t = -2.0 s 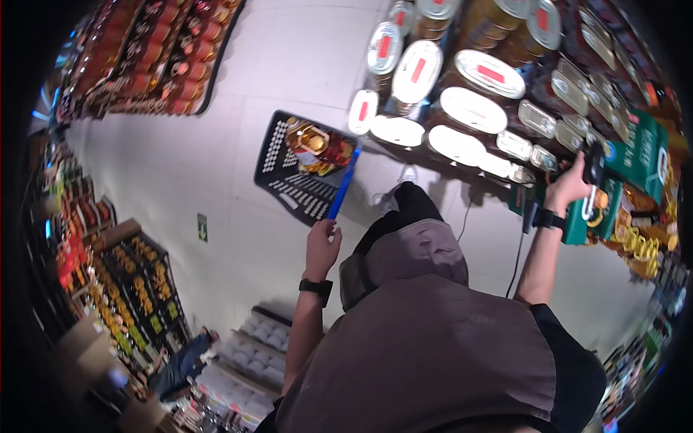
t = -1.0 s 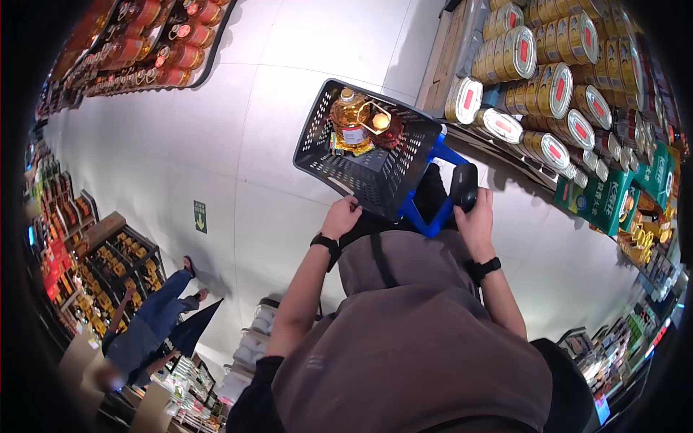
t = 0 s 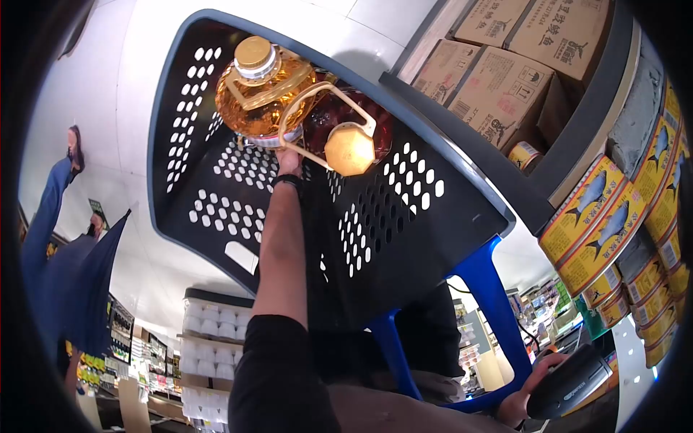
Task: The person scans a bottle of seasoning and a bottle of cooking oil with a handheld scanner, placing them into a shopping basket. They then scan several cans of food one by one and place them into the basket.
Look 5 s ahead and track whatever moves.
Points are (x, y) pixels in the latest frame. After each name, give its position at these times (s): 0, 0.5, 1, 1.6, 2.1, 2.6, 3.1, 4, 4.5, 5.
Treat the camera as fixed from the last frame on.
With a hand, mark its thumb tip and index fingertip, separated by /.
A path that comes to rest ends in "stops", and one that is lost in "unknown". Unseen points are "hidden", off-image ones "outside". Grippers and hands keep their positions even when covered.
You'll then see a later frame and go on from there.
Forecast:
black shopping basket with blue handle: (314, 189) (314, 189) (314, 189) (314, 189) (321, 282) (302, 287) (353, 234) hidden hidden hidden
black handheld barcode scanner: (568, 382) (574, 383) (573, 379) (548, 378) (535, 415) (446, 432) outside hidden hidden hidden
yellow-capped cooking wine bottle: hidden hidden (299, 151) outside stops
left hand: (295, 136)/(289, 133) (311, 135)/(303, 134) (314, 137)/(304, 135) (357, 225)/(364, 238) (472, 396)/(454, 390) (390, 408)/(377, 402) (333, 421)/(317, 421) unknown
right hand: (566, 378)/(573, 355) (552, 366)/(579, 355) (553, 361)/(602, 363) (526, 384)/(569, 371) (514, 408)/(545, 406) (436, 418)/(457, 422) outside unknown

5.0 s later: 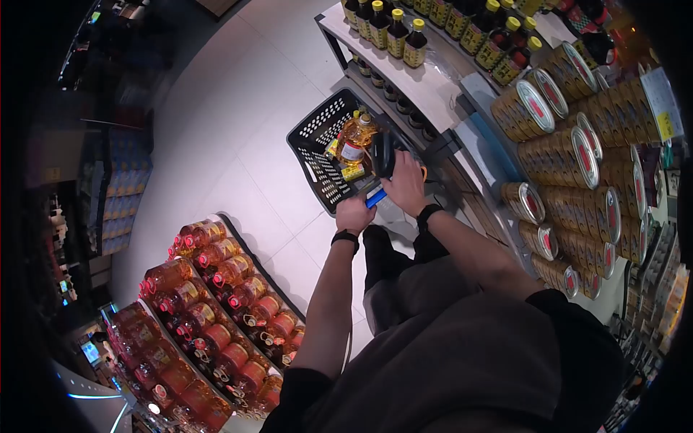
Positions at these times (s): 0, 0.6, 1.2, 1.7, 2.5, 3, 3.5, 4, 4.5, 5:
black shopping basket with blue handle: (341, 153) (318, 121) (334, 105) (333, 113) stops
black handheld barcode scanner: (383, 156) (349, 133) (354, 133) (393, 142) (378, 136) (372, 123) (525, 38) (566, 52) (494, 35) (542, 116)
yellow-capped cooking wine bottle: (352, 170) (352, 170) (352, 170) (354, 190) (343, 189) (324, 169) (412, 144) (463, 106) (438, 87) (448, 81)
left hand: (374, 207)/(364, 204) (362, 187)/(360, 181) (346, 162)/(345, 163) (351, 167)/(340, 156) (341, 164)/(333, 175) (310, 149)/(319, 141) (401, 115)/(432, 127) (487, 103)/(478, 69) (452, 76)/(450, 51) (460, 76)/(457, 57)
right hand: (386, 175)/(394, 156) (363, 145)/(360, 127) (362, 144)/(363, 117) (386, 151)/(394, 144) (374, 138)/(382, 132) (372, 139)/(382, 119) (516, 39)/(502, 33) (551, 52)/(545, 43) (479, 43)/(485, 36) (527, 120)/(536, 116)

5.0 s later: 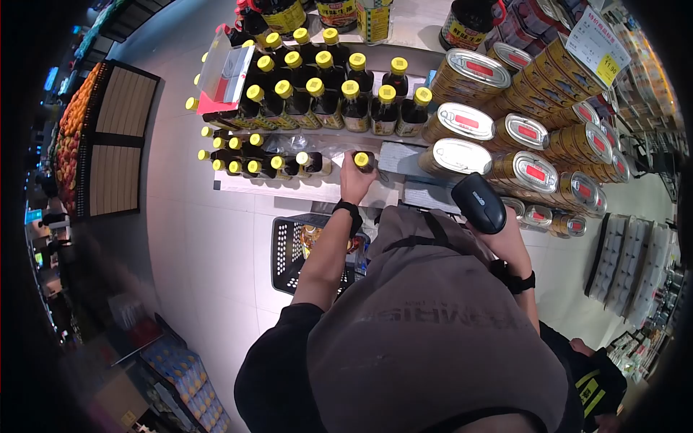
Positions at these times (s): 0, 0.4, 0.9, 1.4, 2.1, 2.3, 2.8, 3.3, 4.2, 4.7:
black shopping basket with blue handle: (303, 254) (303, 254) (303, 254) (303, 254) (323, 273) (323, 274) (323, 278) (320, 284) (315, 261) (315, 261)
black handheld barcode scanner: (479, 202) (477, 191) (470, 186) (446, 195) (464, 251) (462, 258) (386, 270) (345, 276) (358, 264) (382, 274)
left hand: (374, 169)/(357, 152) (375, 166)/(359, 148) (375, 168)/(359, 149) (371, 221)/(354, 213) (379, 277)/(371, 288) (380, 278)/(371, 287) (376, 304)/(366, 303) (377, 303)/(369, 302) (292, 229)/(290, 227) (303, 226)/(301, 223)
right hand: (468, 226)/(473, 205) (465, 215)/(472, 197) (460, 209)/(467, 189) (446, 220)/(443, 202) (473, 269)/(465, 252) (470, 276)/(463, 260) (395, 286)/(392, 270) (356, 285)/(356, 273) (356, 272)/(360, 262) (376, 273)/(385, 266)

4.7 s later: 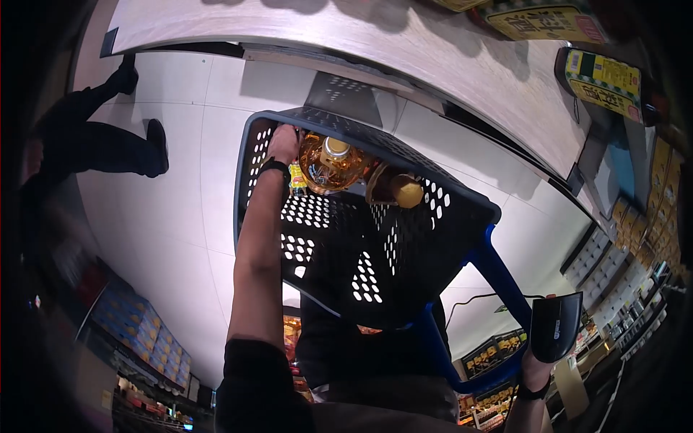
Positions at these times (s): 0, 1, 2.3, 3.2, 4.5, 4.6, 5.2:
black shopping basket with blue handle: (357, 216) (357, 216) (357, 216) (357, 216) (357, 216) (357, 216) (344, 231)
black handheld barcode scanner: (556, 327) (551, 320) hidden hidden hidden hidden (593, 350)
yellow-capped cooking wine bottle: (295, 146) outside hidden hidden (609, 47) stops
left hand: (300, 134)/(295, 128) outside unknown
right hand: (539, 319)/(550, 304) (541, 337)/(557, 324) unknown

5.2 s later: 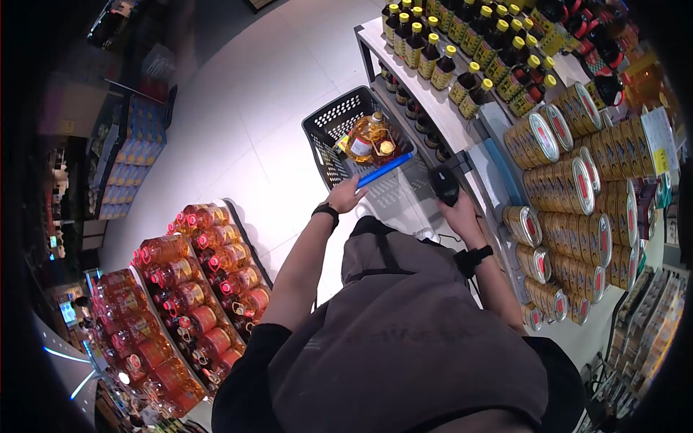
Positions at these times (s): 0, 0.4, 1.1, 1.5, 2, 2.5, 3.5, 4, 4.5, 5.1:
black shopping basket with blue handle: (355, 137) (302, 137) (326, 106) (340, 103) (338, 139) (317, 161) (307, 146) (327, 118) (373, 98) (354, 93)
black handheld barcode scanner: (444, 185) (380, 144) (361, 147) (356, 156) (378, 187) (379, 183) (368, 147) (366, 146) (367, 144) (356, 153)
left hand: (367, 189)/(357, 182) (363, 189)/(362, 181) (379, 186)/(372, 183) (382, 191)/(375, 188) (400, 218)/(394, 214) (398, 213)/(397, 210) (390, 186)/(388, 188) (394, 184)/(388, 183) (395, 182)/(384, 184) (386, 178)/(376, 179)
right hand: (439, 200)/(444, 191) (384, 160)/(390, 146) (372, 160)/(370, 147) (370, 165)/(368, 153) (393, 194)/(387, 183) (391, 190)/(387, 180) (380, 154)/(377, 142) (382, 153)/(380, 144) (381, 155)/(378, 144) (375, 160)/(375, 153)

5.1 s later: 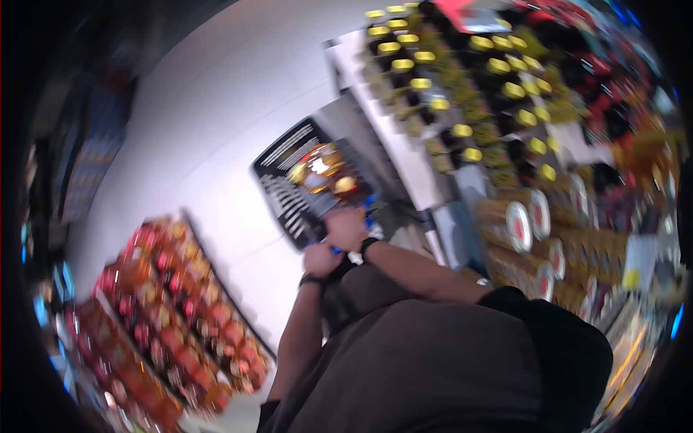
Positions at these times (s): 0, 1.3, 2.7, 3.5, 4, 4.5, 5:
black shopping basket with blue handle: (312, 182) (255, 125) (199, 121) (142, 128) (112, 145) (93, 182) (84, 203)
black handheld barcode scanner: (313, 226) (262, 146) (219, 83) (155, 103) (118, 134) (96, 165) (82, 194)
left hand: (344, 253)/(334, 250) (288, 184)/(284, 182) (249, 86)/(248, 99) (168, 97)/(171, 103) (130, 122)/(130, 131) (100, 155)/(102, 163) (86, 188)/(85, 194)
right hand: (333, 237)/(333, 226) (271, 155)/(270, 144) (225, 82)/(225, 79) (158, 96)/(156, 96) (121, 128)/(119, 126) (97, 160)/(96, 159) (82, 191)/(83, 190)

